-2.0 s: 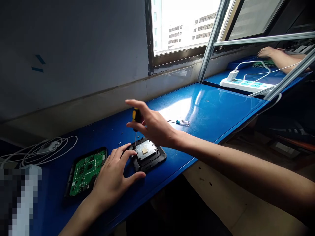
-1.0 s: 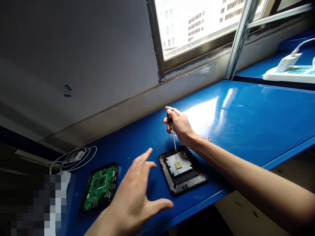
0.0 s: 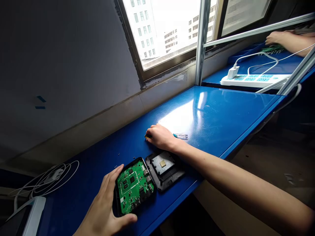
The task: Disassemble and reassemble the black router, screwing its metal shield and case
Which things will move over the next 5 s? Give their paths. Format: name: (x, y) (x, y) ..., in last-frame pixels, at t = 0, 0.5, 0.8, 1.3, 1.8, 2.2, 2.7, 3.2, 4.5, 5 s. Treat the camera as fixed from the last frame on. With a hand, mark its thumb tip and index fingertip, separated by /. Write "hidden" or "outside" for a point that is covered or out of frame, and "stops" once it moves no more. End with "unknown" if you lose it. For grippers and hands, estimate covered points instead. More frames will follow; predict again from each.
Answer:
green circuit board: (134, 186) (136, 185) (135, 187) (135, 187) (135, 187) (132, 187) (128, 168) (114, 197) outside outside
black router case shell: (134, 187) (137, 187) (136, 187) (138, 186) (138, 187) (137, 190) (138, 189) (124, 199) stops
left hand: (132, 208)/(122, 166) (132, 209)/(122, 168) (133, 212)/(124, 168) (135, 214)/(124, 167) (134, 219)/(123, 168) (133, 221)/(121, 167) (135, 222)/(113, 162) (119, 218)/(86, 180) unknown
right hand: (147, 139)/(147, 137) (140, 135)/(141, 133) (145, 194)/(134, 165) (158, 188)/(147, 174) (162, 196)/(144, 173) (151, 183)/(132, 172) (146, 167)/(128, 153) (145, 187)/(118, 167) unknown

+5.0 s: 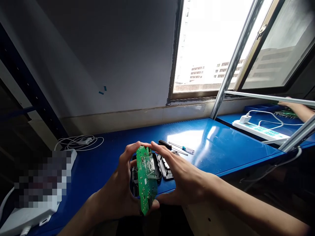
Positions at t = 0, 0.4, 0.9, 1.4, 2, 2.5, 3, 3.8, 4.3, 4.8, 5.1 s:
green circuit board: (146, 178) (143, 164) (148, 164) (148, 167) (139, 167) (148, 150) (143, 163) (143, 167) (143, 167) stops
black router case shell: (136, 177) (136, 177) (136, 177) (136, 177) (136, 177) (136, 177) (144, 173) stops
left hand: (158, 203)/(137, 143) (143, 187)/(126, 142) (140, 180)/(135, 148) (145, 179)/(146, 150) (146, 195)/(130, 139) (145, 184)/(134, 143) (139, 186)/(135, 147) (139, 186)/(138, 152) (139, 189)/(137, 152) (140, 194)/(138, 155) (139, 195)/(139, 156)
right hand: (158, 202)/(153, 142) (156, 185)/(156, 136) (160, 179)/(155, 142) (156, 182)/(145, 148) (155, 188)/(147, 146) (161, 161)/(156, 135) (161, 167)/(147, 148) (161, 169)/(147, 152) (161, 170)/(147, 152) (161, 172)/(148, 152) (159, 172)/(148, 154)

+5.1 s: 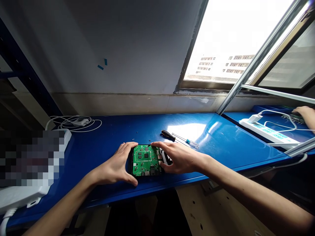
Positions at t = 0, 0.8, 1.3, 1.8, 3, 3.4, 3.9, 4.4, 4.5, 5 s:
black router case shell: (146, 162) (148, 172) stops
black router cover with metal shield and label: (168, 159) (174, 157) (164, 153) (143, 153) (179, 189) (157, 194) (153, 171) (149, 156) stops
left hand: (139, 185)/(140, 145) (138, 183)/(142, 153) (153, 180)/(152, 134) (139, 174)/(142, 133) (163, 192)/(161, 144) (163, 231)/(132, 133) (138, 200)/(127, 133) (137, 174)/(138, 136) (137, 174)/(138, 138) (140, 179)/(140, 141)
right hand: (162, 164)/(150, 144) (178, 175)/(169, 140) (165, 170)/(159, 132) (150, 177)/(146, 130) (169, 204)/(169, 143) (156, 215)/(162, 142) (160, 201)/(165, 137) (158, 178)/(151, 133) (158, 178)/(151, 134) (162, 177)/(152, 137)

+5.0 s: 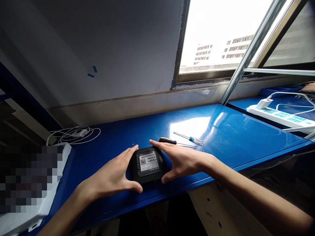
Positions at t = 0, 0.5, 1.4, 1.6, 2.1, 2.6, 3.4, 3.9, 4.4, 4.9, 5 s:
black and yellow screwdriver: (173, 142) (173, 142) (173, 142) (173, 142) (173, 142) (162, 136) (158, 121) (161, 122) stops
small screw: hidden hidden hidden hidden hidden (152, 145) (150, 138) (152, 144) (156, 147) stops
left hand: (142, 188)/(139, 146) (141, 184)/(148, 148) (141, 193)/(145, 164) (142, 199)/(149, 152) (140, 198)/(147, 148) (140, 194)/(143, 148) (144, 158)/(150, 159) (145, 154)/(148, 155) (151, 163)/(153, 151) (152, 165)/(154, 148) (152, 164)/(154, 148)
right hand: (165, 184)/(150, 140) (164, 186)/(147, 139) (163, 186)/(145, 143) (165, 187)/(145, 145) (163, 190)/(153, 153) (166, 142)/(160, 137) (158, 118)/(161, 111) (161, 115)/(164, 108) stops

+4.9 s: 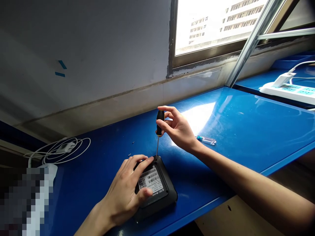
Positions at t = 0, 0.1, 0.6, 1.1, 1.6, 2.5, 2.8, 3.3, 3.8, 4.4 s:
black and yellow screwdriver: (159, 129) (160, 129) (161, 130) (161, 124) (151, 129) (158, 141) (157, 142) (155, 144) (154, 130) (145, 135)
small screw: (133, 142) (133, 142) (133, 142) (133, 142) (133, 143) (156, 178) (156, 179) (154, 181) hidden hidden
left hand: (153, 192)/(154, 159) (153, 191)/(154, 159) (154, 190)/(154, 159) (157, 192)/(157, 163) (166, 221)/(157, 163) (149, 199)/(145, 168) (148, 199)/(147, 180) (153, 206)/(152, 184) (160, 210)/(157, 188) (118, 185)/(142, 176)
right hand: (156, 120)/(158, 109) (157, 120)/(159, 108) (155, 122)/(160, 111) (157, 119)/(167, 108) (148, 130)/(159, 121) (156, 129)/(149, 120) (154, 132)/(148, 122) (154, 133)/(147, 123) (154, 123)/(157, 113) (147, 132)/(150, 125)

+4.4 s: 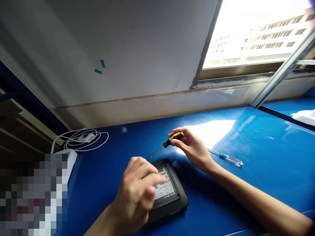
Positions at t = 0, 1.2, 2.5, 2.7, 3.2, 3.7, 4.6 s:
black and yellow screwdriver: (169, 142) (167, 160) (165, 162) (165, 163) (166, 162) (170, 148) (183, 135)
left hand: (154, 187)/(168, 183) (144, 176)/(149, 204) (139, 200)/(150, 197) (143, 201)/(151, 198) (145, 195)/(150, 199) (146, 196)/(152, 198) (150, 209)/(156, 185)
right hand: (172, 139)/(173, 132) (169, 151)/(164, 142) (164, 151)/(162, 148) (164, 152)/(162, 148) (164, 152)/(162, 148) (171, 139)/(169, 136) (186, 126)/(186, 119)

